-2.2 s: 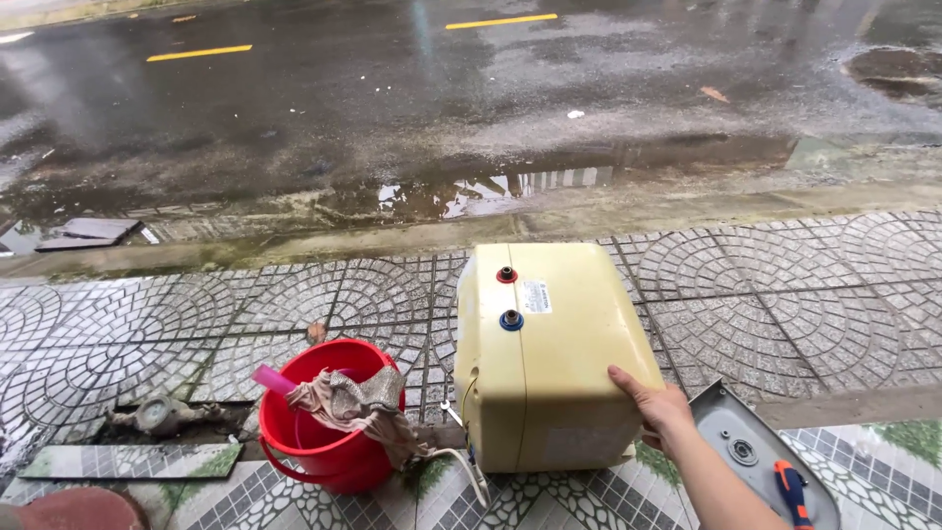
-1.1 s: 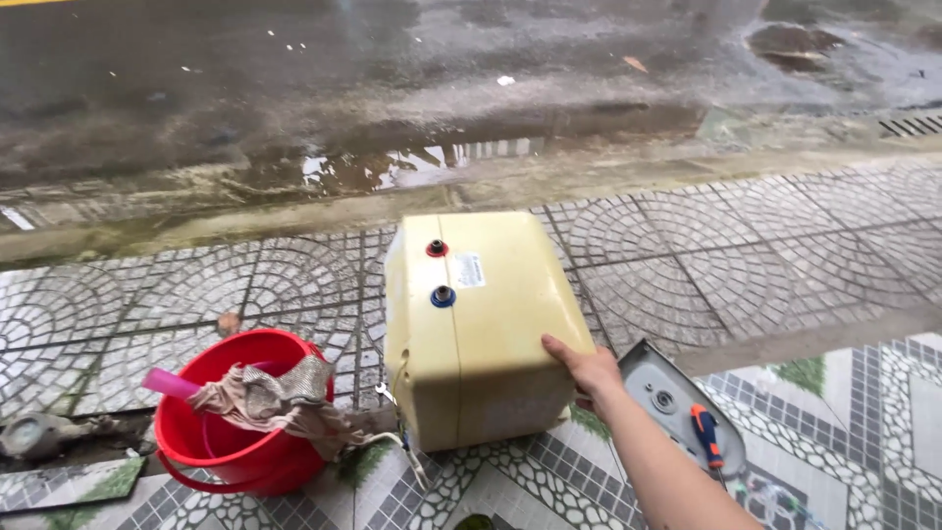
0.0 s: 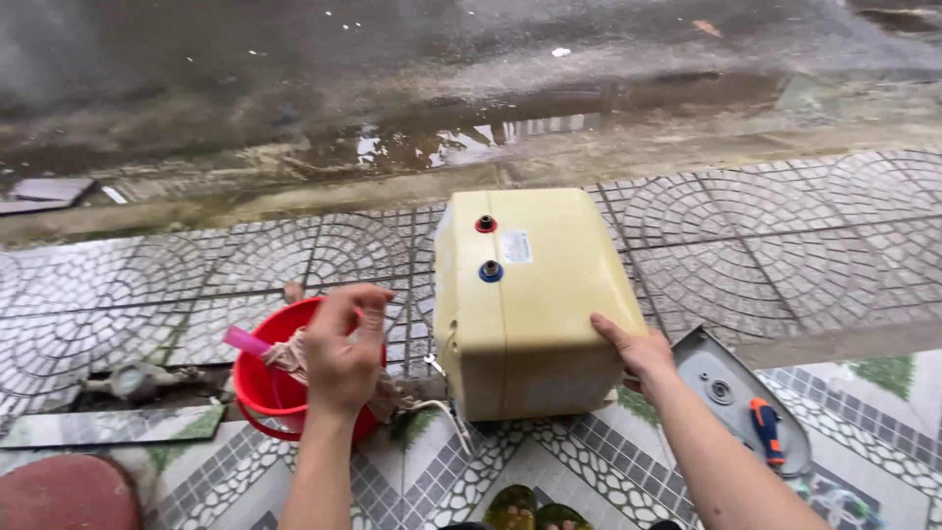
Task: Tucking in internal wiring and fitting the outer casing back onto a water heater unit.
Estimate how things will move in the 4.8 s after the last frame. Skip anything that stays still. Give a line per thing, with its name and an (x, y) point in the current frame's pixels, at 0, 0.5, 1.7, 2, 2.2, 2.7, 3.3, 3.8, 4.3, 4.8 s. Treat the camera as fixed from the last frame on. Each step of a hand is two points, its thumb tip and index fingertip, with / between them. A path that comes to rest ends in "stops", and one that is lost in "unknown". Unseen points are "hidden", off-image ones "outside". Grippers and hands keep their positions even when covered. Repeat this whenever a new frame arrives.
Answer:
white power cord with wires: (447, 412) (438, 405) (427, 414) (432, 414) (432, 415) (428, 415) (419, 404) (426, 431) (424, 408) (421, 387)
left hand: (376, 304)/(385, 302) (434, 355)/(435, 352) (438, 337)/(449, 325) (447, 327)/(450, 325) (444, 342)/(449, 327) (440, 335)/(439, 324) (425, 336)/(448, 328) (450, 337)/(453, 326) stops

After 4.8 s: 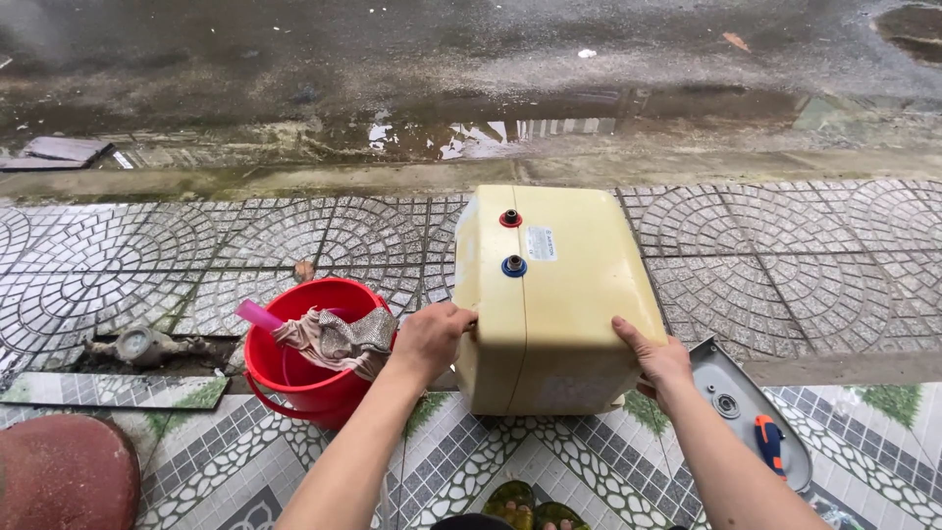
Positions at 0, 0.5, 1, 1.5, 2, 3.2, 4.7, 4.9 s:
white power cord with wires: (437, 376) (437, 356) (419, 424) (427, 418) (454, 321) (465, 321) stops
left hand: (464, 325)/(468, 325) (470, 321)/(477, 323) (474, 324)/(477, 315) (448, 341)/(460, 320) (449, 319)/(450, 320) (470, 326)/(471, 321) (466, 328)/(467, 335) (470, 327)/(467, 331)

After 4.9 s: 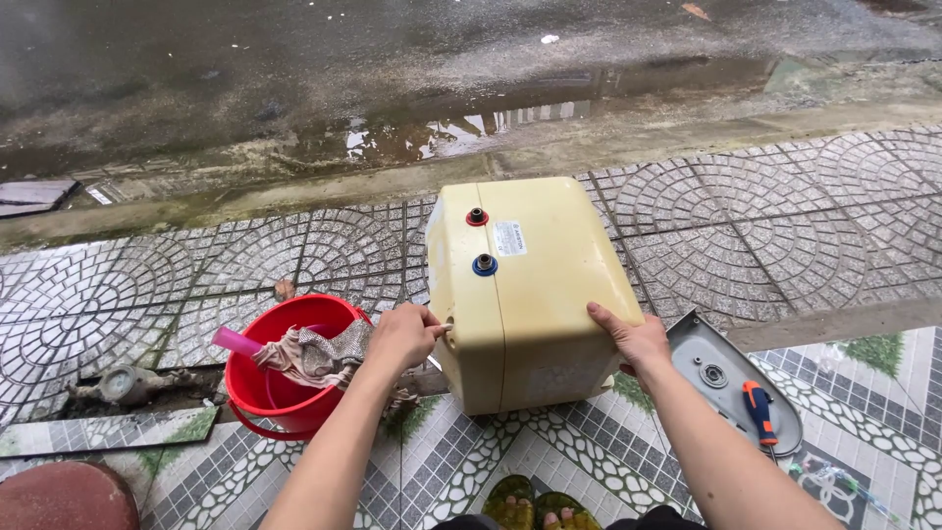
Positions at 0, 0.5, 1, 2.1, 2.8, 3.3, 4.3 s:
white power cord with wires: (442, 328) (441, 334) (435, 337) (413, 409) (402, 449) (419, 424) (412, 480)
right hand: (586, 306)/(619, 323) (587, 308)/(620, 325) (615, 307)/(633, 320) (650, 331)/(640, 343) (656, 324)/(644, 333) (649, 322)/(640, 328) (653, 321)/(622, 330)

